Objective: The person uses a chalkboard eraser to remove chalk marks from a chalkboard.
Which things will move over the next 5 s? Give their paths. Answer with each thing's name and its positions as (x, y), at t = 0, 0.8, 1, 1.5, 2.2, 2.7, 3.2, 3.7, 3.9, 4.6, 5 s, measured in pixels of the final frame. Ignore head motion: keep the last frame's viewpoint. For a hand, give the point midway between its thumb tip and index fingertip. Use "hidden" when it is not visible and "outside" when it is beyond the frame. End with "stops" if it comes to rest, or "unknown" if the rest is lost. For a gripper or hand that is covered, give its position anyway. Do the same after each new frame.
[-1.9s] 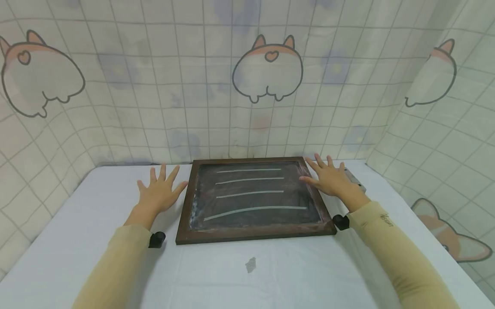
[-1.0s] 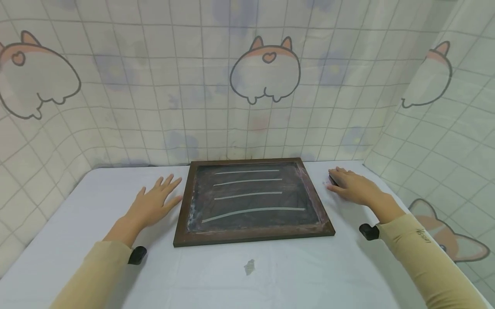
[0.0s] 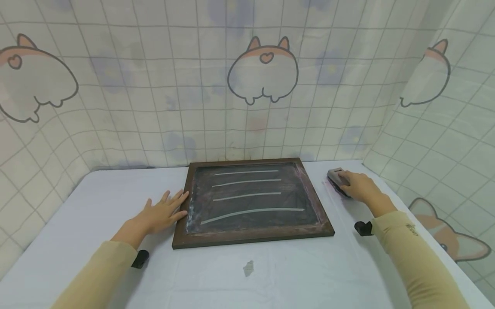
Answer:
gray chalkboard eraser: (340, 182) (318, 185) (310, 190) (297, 204) (276, 205) (228, 210) (213, 215) (283, 201) (294, 201) (211, 217) (240, 203)
right hand: (336, 178) (316, 185) (308, 191) (298, 202) (278, 203) (231, 209) (220, 213) (285, 201) (296, 199) (219, 219) (245, 206)

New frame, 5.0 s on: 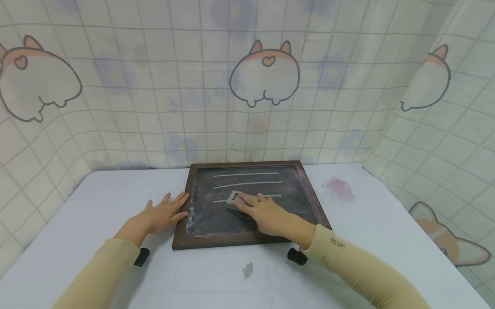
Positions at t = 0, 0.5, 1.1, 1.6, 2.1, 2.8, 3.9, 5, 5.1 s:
gray chalkboard eraser: (241, 204) (258, 200) (235, 209) (293, 191) (278, 189) (221, 196) (285, 186) (230, 199) (244, 191)
right hand: (246, 208) (260, 204) (241, 213) (293, 194) (276, 193) (219, 203) (283, 188) (234, 202) (247, 195)

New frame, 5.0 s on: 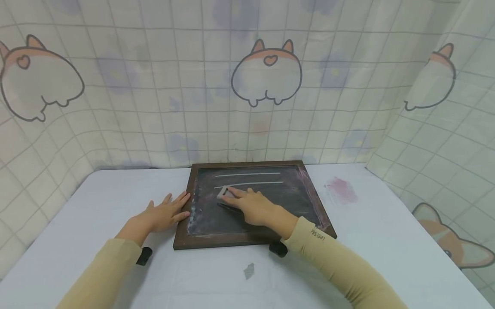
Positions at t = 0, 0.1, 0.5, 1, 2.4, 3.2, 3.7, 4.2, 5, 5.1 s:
gray chalkboard eraser: (231, 199) (246, 191) (286, 182) (239, 204) (288, 180) (259, 180) (209, 189) (242, 182) (263, 178) (250, 179)
right hand: (235, 202) (248, 195) (285, 184) (244, 207) (285, 182) (254, 183) (210, 194) (239, 185) (259, 181) (248, 183)

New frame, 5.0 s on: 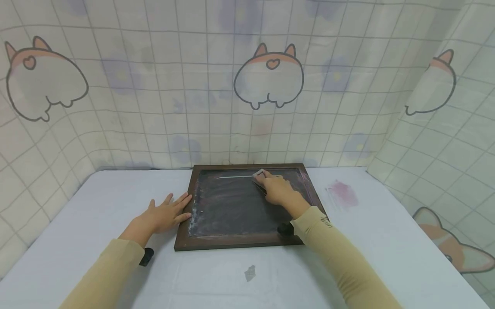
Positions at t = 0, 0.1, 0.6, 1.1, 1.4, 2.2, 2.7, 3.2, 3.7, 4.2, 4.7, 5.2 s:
gray chalkboard eraser: (264, 180) (251, 181) (215, 194) (262, 180) (287, 178) (231, 205) (278, 177) (290, 173) (263, 173) (218, 179) (245, 175) (274, 173)
right hand: (260, 183) (249, 185) (218, 196) (262, 182) (285, 180) (236, 207) (277, 181) (282, 174) (257, 175) (217, 182) (244, 177) (269, 174)

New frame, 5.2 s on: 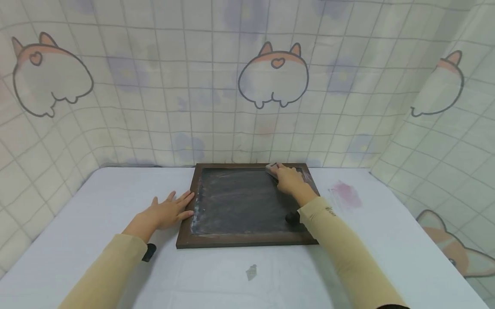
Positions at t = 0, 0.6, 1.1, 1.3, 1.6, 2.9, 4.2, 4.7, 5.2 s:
gray chalkboard eraser: (277, 173) (216, 177) (245, 175) (264, 174) (287, 174) (289, 176) (259, 191) (270, 177) (235, 212)
right hand: (272, 174) (215, 180) (244, 175) (264, 175) (285, 175) (288, 178) (264, 191) (269, 180) (242, 211)

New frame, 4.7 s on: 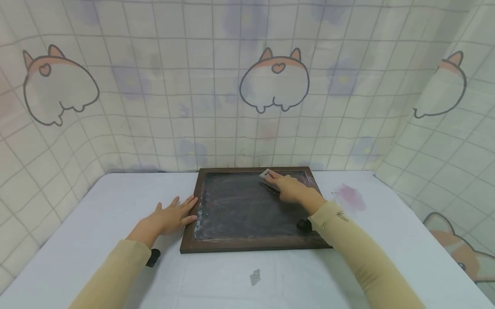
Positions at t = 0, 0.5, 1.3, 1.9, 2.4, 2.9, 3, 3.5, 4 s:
gray chalkboard eraser: (272, 180) (237, 216) (291, 178) (273, 218) (286, 190) (292, 182) (293, 179) (323, 174) hidden
right hand: (272, 184) (245, 215) (291, 180) (279, 219) (286, 192) (292, 183) (295, 180) (323, 174) unknown

